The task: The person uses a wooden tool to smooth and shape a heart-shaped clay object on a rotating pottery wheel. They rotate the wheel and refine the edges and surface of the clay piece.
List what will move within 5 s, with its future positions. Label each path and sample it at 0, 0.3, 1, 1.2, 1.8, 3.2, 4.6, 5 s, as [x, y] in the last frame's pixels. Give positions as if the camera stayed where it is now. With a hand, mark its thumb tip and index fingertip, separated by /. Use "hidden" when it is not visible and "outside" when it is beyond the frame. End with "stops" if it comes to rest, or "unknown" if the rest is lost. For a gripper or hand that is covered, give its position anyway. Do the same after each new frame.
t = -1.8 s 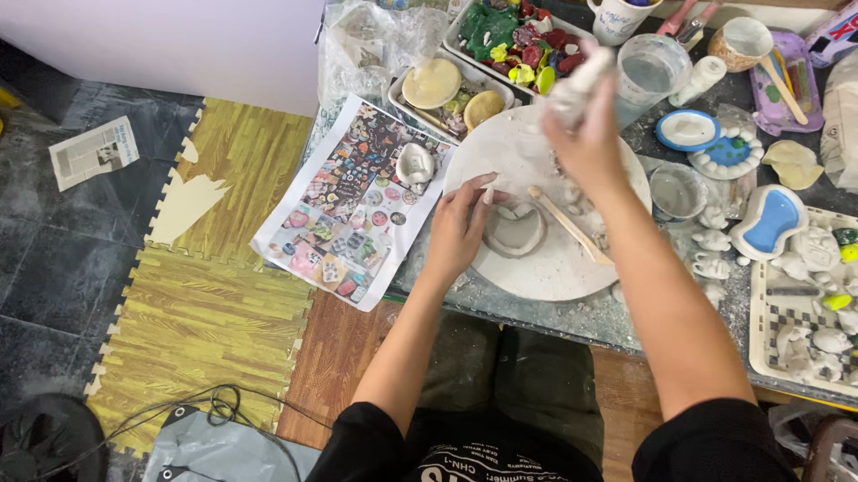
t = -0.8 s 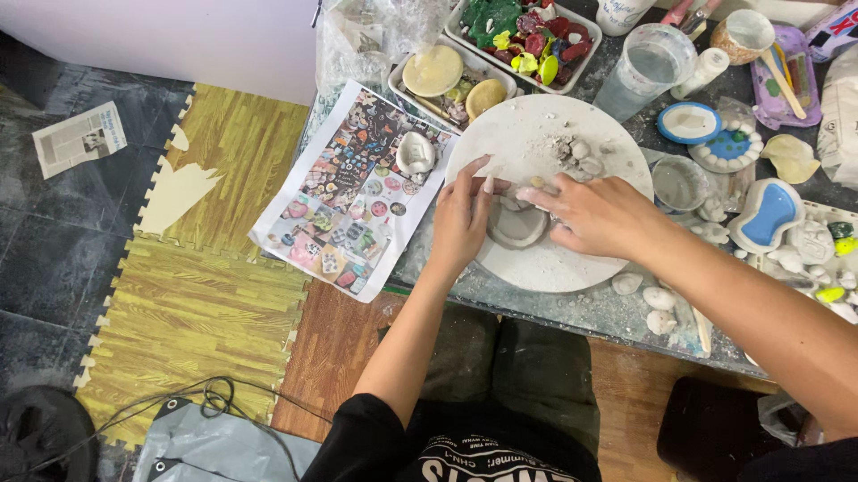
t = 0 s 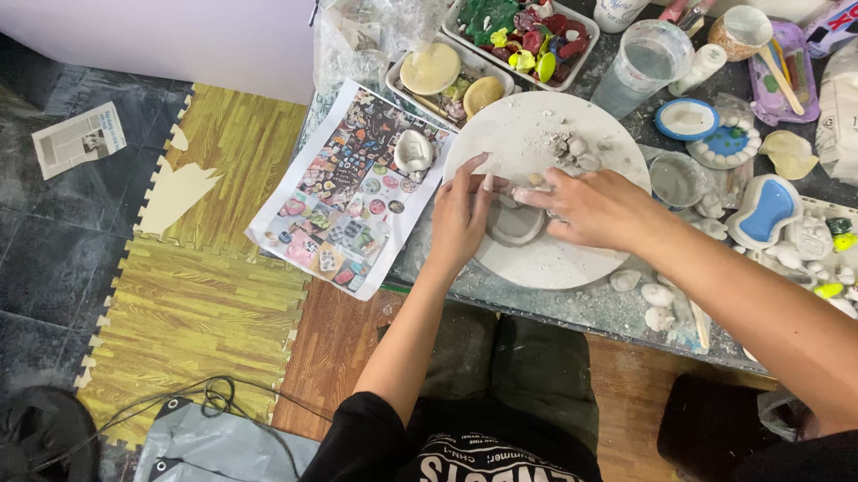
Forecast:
wooden modeling tool: [573, 216] [573, 216] [573, 216] [573, 216] [598, 190] [569, 241] [563, 250] [553, 246]
small white spray bottle: [542, 198] [541, 199] [530, 115] [527, 123] stops
right hand: [553, 229]/[516, 196] [553, 232]/[519, 198] [518, 138]/[545, 66] [607, 131]/[621, 112] [595, 225]/[612, 203] [568, 246]/[563, 239] [561, 254]/[564, 251] [554, 256]/[558, 248]

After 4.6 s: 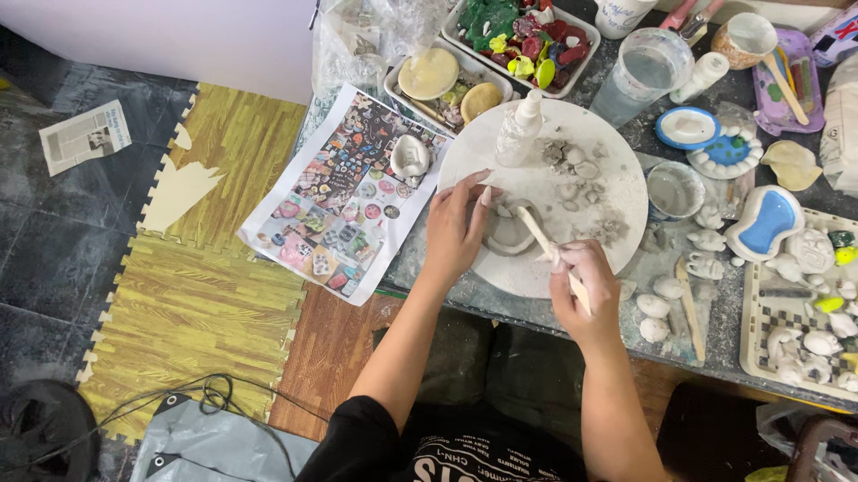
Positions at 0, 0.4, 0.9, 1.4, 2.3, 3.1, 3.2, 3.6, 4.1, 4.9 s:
wooden modeling tool: [554, 257] [544, 253] [543, 253] [554, 248] [555, 243] [564, 227] [574, 220] [573, 218] [574, 212] [579, 222]
right hand: [553, 260]/[556, 258] [546, 263]/[550, 255] [543, 259]/[547, 254] [551, 252]/[552, 252] [564, 253]/[561, 245] [575, 238]/[565, 223] [576, 235]/[567, 220] [578, 218]/[573, 208] [578, 212]/[574, 211] [572, 220]/[573, 220]

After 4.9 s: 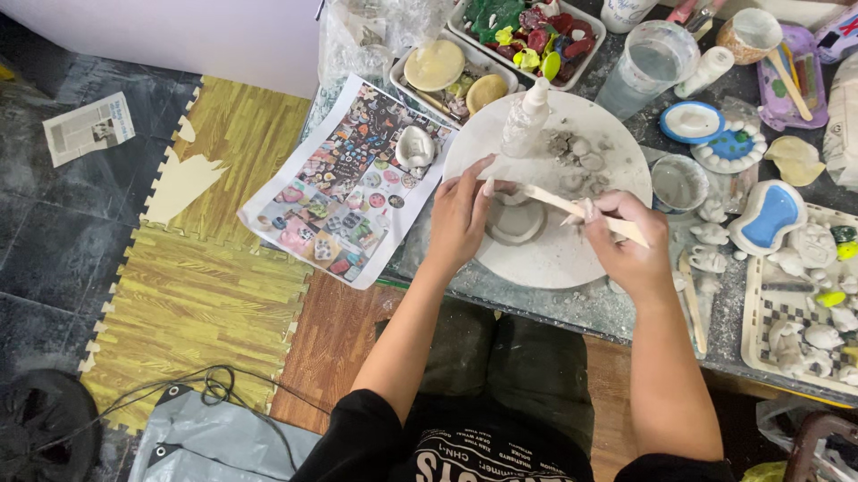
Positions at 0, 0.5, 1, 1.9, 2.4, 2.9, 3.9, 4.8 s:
wooden modeling tool: [585, 214] [553, 232] [567, 229] [569, 215] [544, 232] [573, 233] [546, 244] [568, 237]
right hand: [578, 213]/[578, 213] [554, 236]/[565, 232] [565, 240]/[566, 229] [583, 230]/[576, 223] [544, 246]/[549, 239] [562, 240]/[573, 238] [543, 241]/[559, 251] [569, 228]/[579, 241]

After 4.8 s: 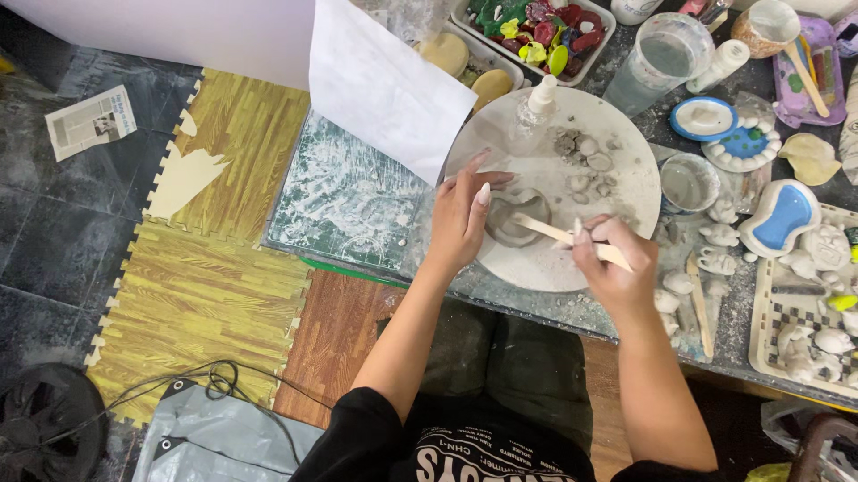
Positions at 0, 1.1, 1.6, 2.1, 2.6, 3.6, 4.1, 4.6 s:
wooden modeling tool: [571, 240] [589, 233] [585, 248] [568, 258] [578, 255] [588, 236] [587, 250] [590, 257]
heart-shaped clay dish: [517, 216] [519, 220] [528, 233] [537, 232] [537, 233] [526, 226] [524, 225] [522, 232]
left hand: [486, 189]/[491, 153] [489, 191]/[494, 159] [495, 225]/[495, 185] [517, 254]/[509, 209] [517, 253]/[505, 207] [521, 189]/[527, 155] [522, 186]/[527, 154] [529, 185]/[541, 161]
right hand: [573, 231]/[582, 243] [586, 229]/[595, 236] [591, 236]/[594, 258] [577, 255]/[588, 279] [580, 259]/[592, 285] [604, 237]/[600, 251] [604, 245]/[610, 269] [601, 255]/[610, 265]

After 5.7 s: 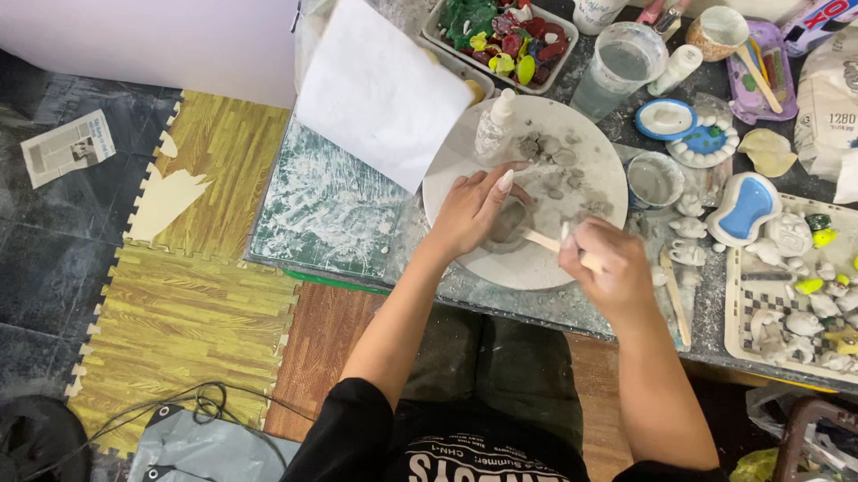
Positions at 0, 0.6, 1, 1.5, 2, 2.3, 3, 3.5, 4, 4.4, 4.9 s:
wooden modeling tool: [563, 250] [563, 236] [558, 237] [540, 228] [534, 238] [519, 239] [521, 246] [542, 249] [545, 259] [540, 245] [540, 246]
left hand: [507, 178]/[525, 162] [503, 177]/[526, 171] [498, 172]/[523, 183] [490, 159]/[517, 174] [485, 158]/[514, 186] [465, 156]/[501, 155] [475, 159]/[506, 162] [473, 163]/[506, 167] [468, 174]/[502, 173] stops
right hand: [556, 233]/[575, 250] [564, 226]/[583, 236] [559, 239]/[561, 234] [551, 238]/[539, 225] [542, 247]/[536, 234] [522, 247]/[524, 237] [523, 246]/[532, 247] [544, 246]/[556, 256] [544, 252]/[549, 266] [535, 250]/[544, 265] [546, 256]/[558, 267]

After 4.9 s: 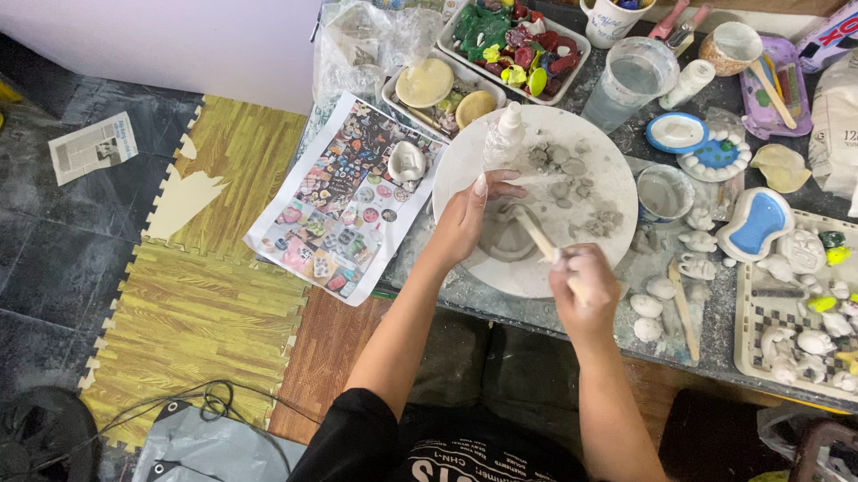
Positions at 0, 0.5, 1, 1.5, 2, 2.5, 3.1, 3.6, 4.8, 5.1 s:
wooden modeling tool: [551, 252] [545, 257] [537, 249] [541, 246] [566, 258] [548, 258] [556, 249] [570, 239] [567, 266] [561, 245]
heart-shaped clay dish: [507, 233] [509, 232] [508, 231] [509, 229] [509, 230] [519, 234] stops
left hand: [480, 178]/[514, 177] [481, 179]/[515, 178] [483, 177]/[517, 178] [484, 177]/[518, 177] [486, 179]/[518, 179] [499, 189]/[524, 182] [507, 193]/[525, 182] [519, 197]/[534, 185] [516, 196]/[535, 189] [514, 191]/[534, 189]
right hand: [557, 261]/[569, 273] [551, 264]/[561, 275] [544, 252]/[549, 256] [548, 246]/[553, 256] [571, 250]/[573, 260] [557, 258]/[568, 278] [563, 252]/[576, 272] [573, 243]/[577, 234] [556, 254]/[579, 263] [563, 242]/[581, 258]

